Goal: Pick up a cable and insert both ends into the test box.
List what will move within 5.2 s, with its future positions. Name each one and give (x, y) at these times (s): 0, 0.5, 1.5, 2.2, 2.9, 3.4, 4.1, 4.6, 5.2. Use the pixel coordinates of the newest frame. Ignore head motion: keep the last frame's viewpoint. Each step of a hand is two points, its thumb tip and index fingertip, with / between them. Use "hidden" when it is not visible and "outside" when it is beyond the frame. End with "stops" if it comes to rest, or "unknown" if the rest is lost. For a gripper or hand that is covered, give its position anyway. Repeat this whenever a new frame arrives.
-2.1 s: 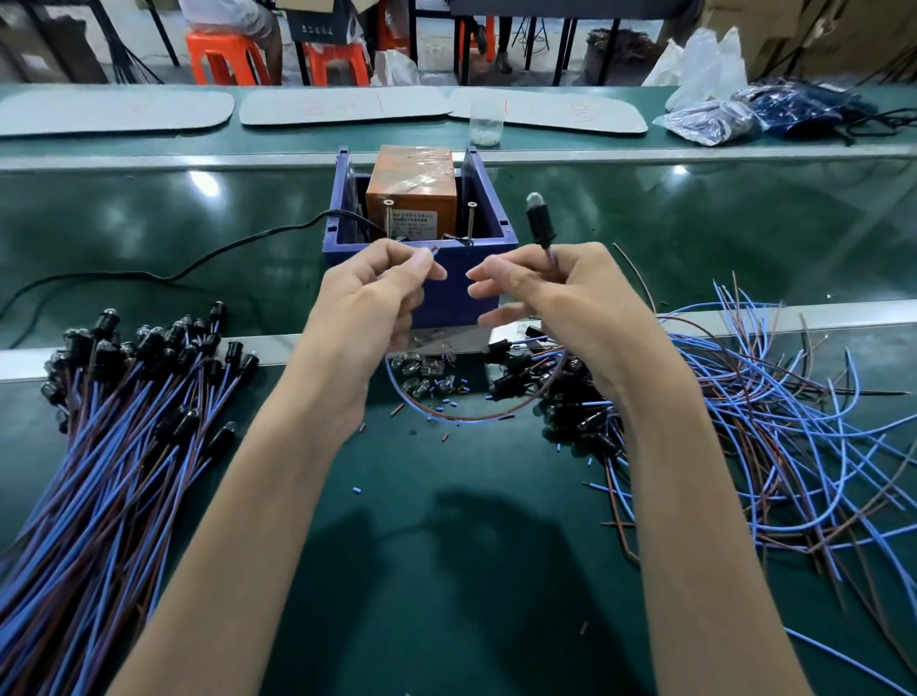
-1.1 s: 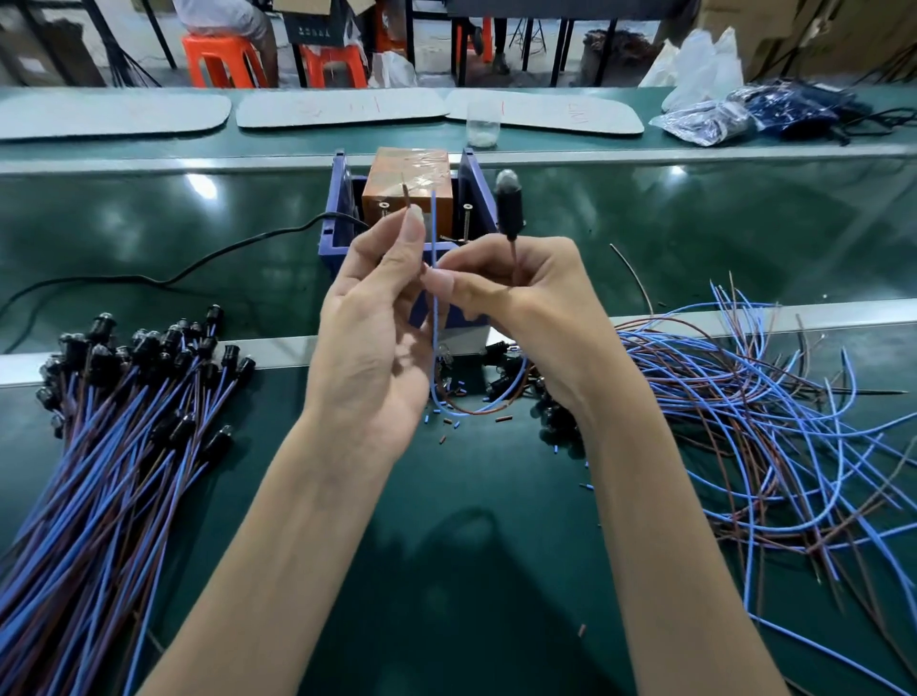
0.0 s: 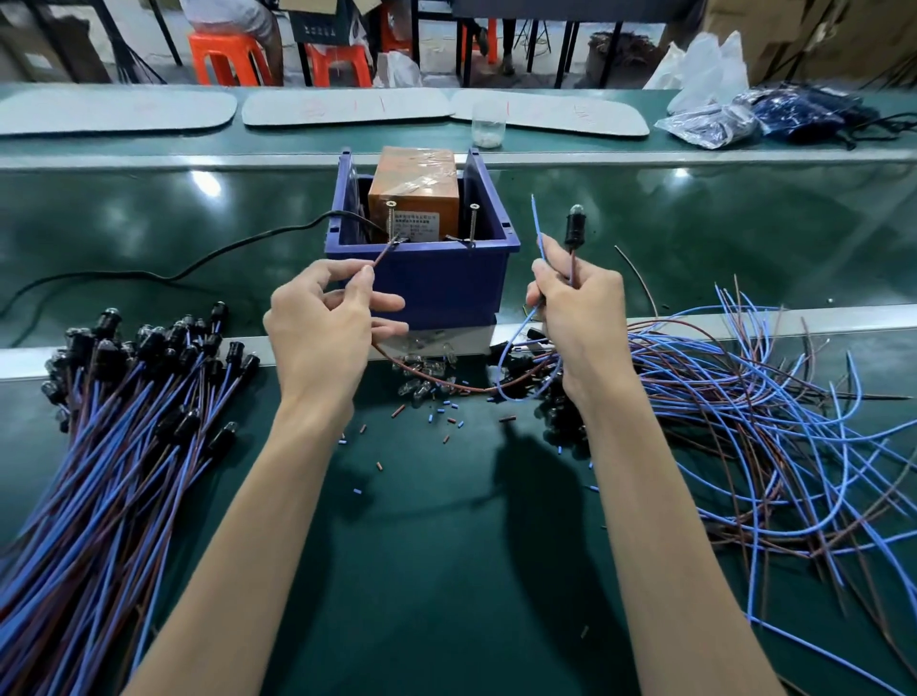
blue and brown cable with bulb: (496, 389) (496, 387) (506, 380) (518, 353) (524, 354) stops
left hand: (362, 266)/(375, 265) (322, 260)/(330, 229) (356, 273)/(378, 248) (341, 282)/(378, 258) (342, 271)/(365, 252) (345, 274)/(373, 258) (344, 274)/(372, 258) (349, 275)/(378, 256) (364, 275)/(391, 258)
right hand: (538, 267)/(527, 247) (531, 265)/(534, 233) (509, 264)/(488, 254) (520, 265)/(493, 256) (527, 269)/(499, 258) (524, 267)/(500, 260) (523, 265)/(503, 264) (523, 265)/(500, 271) (519, 267)/(497, 269)

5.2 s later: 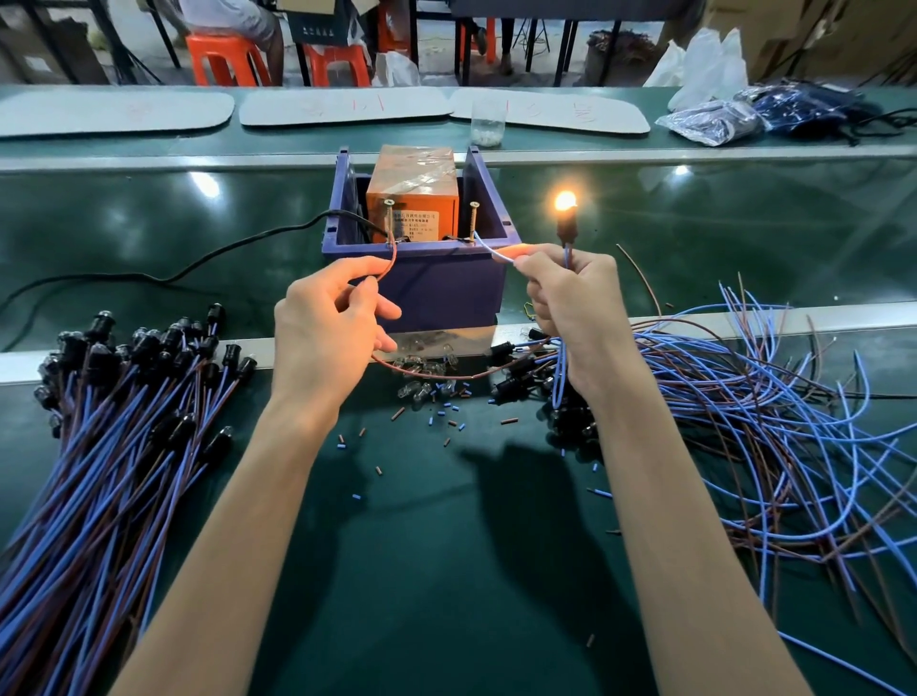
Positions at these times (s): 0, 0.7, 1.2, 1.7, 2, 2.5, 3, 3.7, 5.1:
blue and brown cable with bulb: (533, 356) (591, 244) (702, 351) hidden hidden hidden hidden hidden hidden
blue and brown cable with bulb: hidden hidden hidden hidden hidden (207, 431) (394, 260) (439, 244) (463, 394)
left hand: (363, 275)/(391, 258) (433, 329)/(462, 328) (321, 332)/(322, 340) (276, 421)/(249, 421) (258, 438)/(220, 438) (264, 285)/(236, 276) (430, 163)/(459, 313) (163, 239)/(207, 238) (439, 242)/(432, 309)
right hand: (522, 266)/(499, 268) (717, 152)/(674, 155) (579, 342)/(595, 331) (564, 297)/(563, 279) (540, 302)/(538, 288) (422, 314)/(408, 295) (407, 237)/(394, 241) (679, 164)/(661, 175) (493, 240)/(503, 237)

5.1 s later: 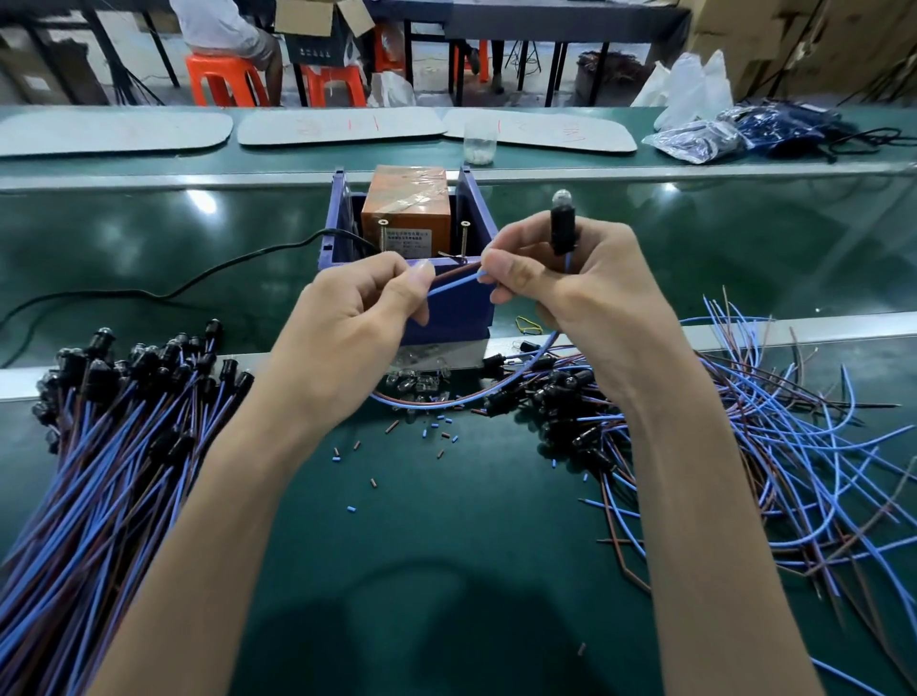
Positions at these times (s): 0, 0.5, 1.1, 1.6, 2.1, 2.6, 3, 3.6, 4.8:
blue and brown cable with bulb: (451, 406) (452, 411) (447, 403) (437, 418) (463, 406) (467, 432) (473, 423) (510, 371) (495, 386)
left hand: (427, 262)/(421, 324) (457, 284)/(452, 334) (447, 286)/(439, 338) (384, 243)/(389, 300) (364, 264)/(395, 297) (418, 269)/(438, 266) (436, 269)/(430, 277) (350, 240)/(344, 248) (349, 295)/(364, 281)
right hand: (478, 259)/(488, 257) (468, 280)/(476, 282) (465, 277)/(465, 287) (427, 278)/(439, 290) (513, 233)/(496, 264) (444, 268)/(432, 279) (446, 261)/(430, 266) (543, 234)/(539, 236) (505, 277)/(488, 258)

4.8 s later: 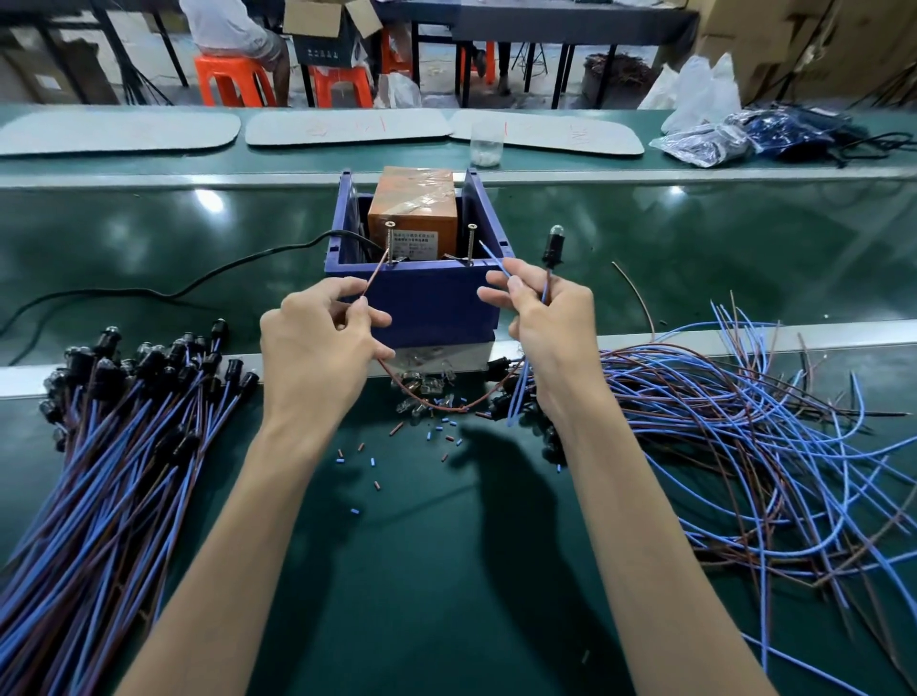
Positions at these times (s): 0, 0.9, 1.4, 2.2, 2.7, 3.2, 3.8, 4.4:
blue and brown cable with bulb: (502, 390) (497, 374) (498, 373) (500, 375) (506, 377) (520, 348) (796, 226) hidden
left hand: (356, 297)/(372, 284) (333, 293)/(362, 282) (330, 292)/(362, 278) (342, 294)/(374, 283) (364, 294)/(392, 279) (422, 294)/(466, 286) (459, 402)/(477, 383) (263, 411)/(225, 409)
right hand: (513, 281)/(495, 262) (518, 281)/(493, 267) (520, 277)/(495, 265) (521, 277)/(493, 265) (512, 260)/(480, 262) (631, 216)/(574, 236) (633, 281)/(617, 248) (565, 345)/(571, 334)

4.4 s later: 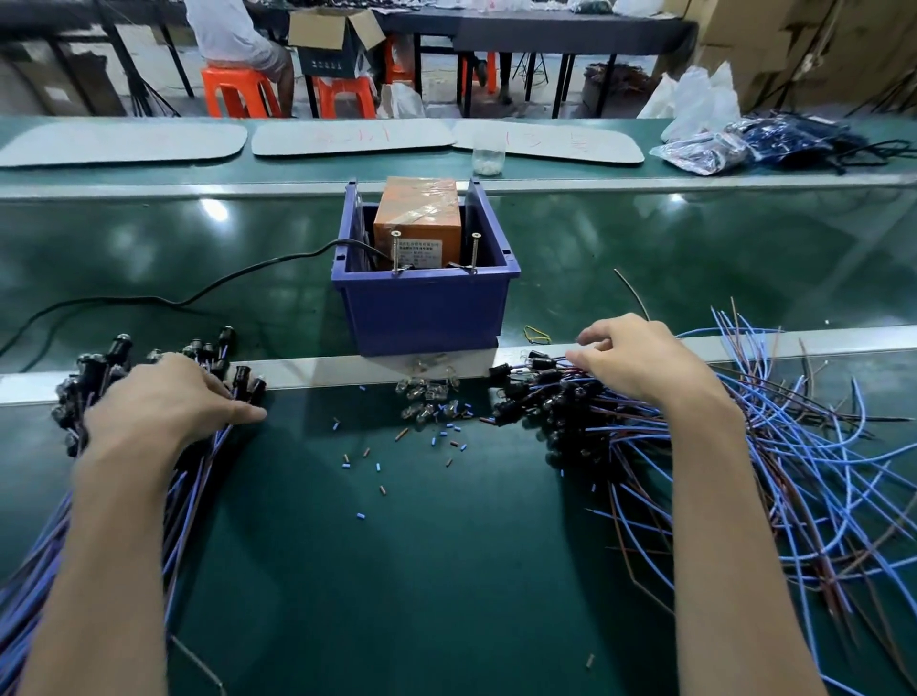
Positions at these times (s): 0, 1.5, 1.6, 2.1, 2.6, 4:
blue and brown cable with bulb: hidden (419, 300) (446, 301) (472, 340) (496, 408) (471, 432)
left hand: (269, 416)/(232, 413) (293, 323)/(349, 296) unknown
right hand: (566, 350)/(572, 339) (619, 173)/(594, 245) (655, 180)/(634, 250) (683, 244)/(687, 274) (637, 189)/(611, 226) (486, 304)/(485, 308)

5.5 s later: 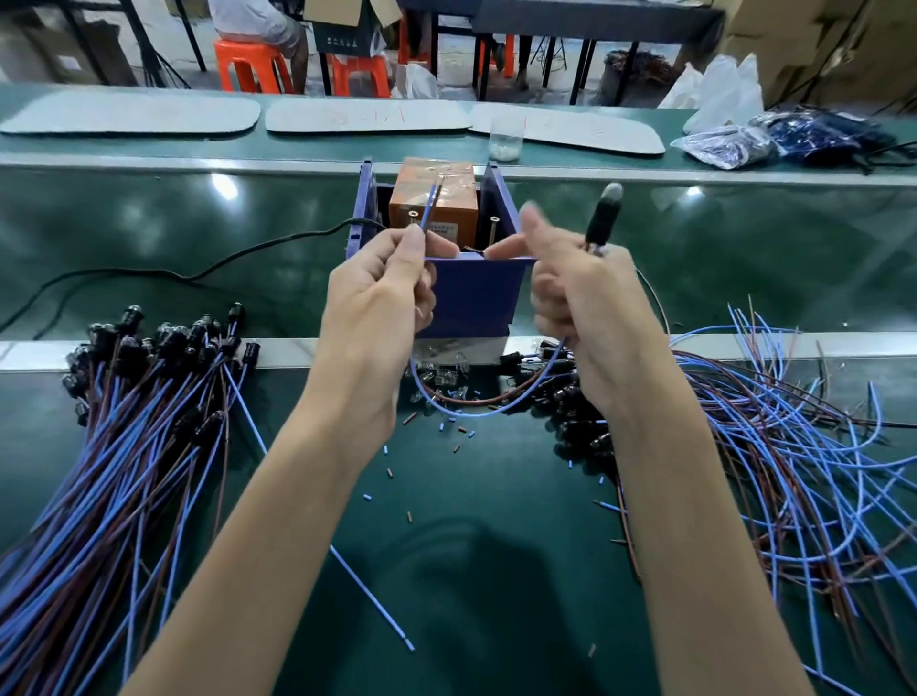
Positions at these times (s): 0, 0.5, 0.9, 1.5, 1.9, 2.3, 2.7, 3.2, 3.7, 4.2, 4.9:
left hand: (412, 233)/(453, 261) (429, 240)/(426, 266) (447, 260)/(443, 268) (453, 254)/(463, 258) (454, 248)/(474, 247) (399, 228)/(431, 235) (380, 274)/(396, 226) (384, 271)/(393, 252) (400, 293)/(397, 264) (407, 298)/(414, 266) (406, 293)/(418, 261)
right hand: (529, 209)/(487, 259) (483, 231)/(461, 265) (464, 260)/(457, 272) (464, 253)/(462, 257) (466, 253)/(465, 246) (492, 225)/(501, 238) (534, 226)/(535, 223) (536, 264)/(527, 242) (518, 279)/(507, 253) (518, 280)/(504, 255) (527, 283)/(505, 256)

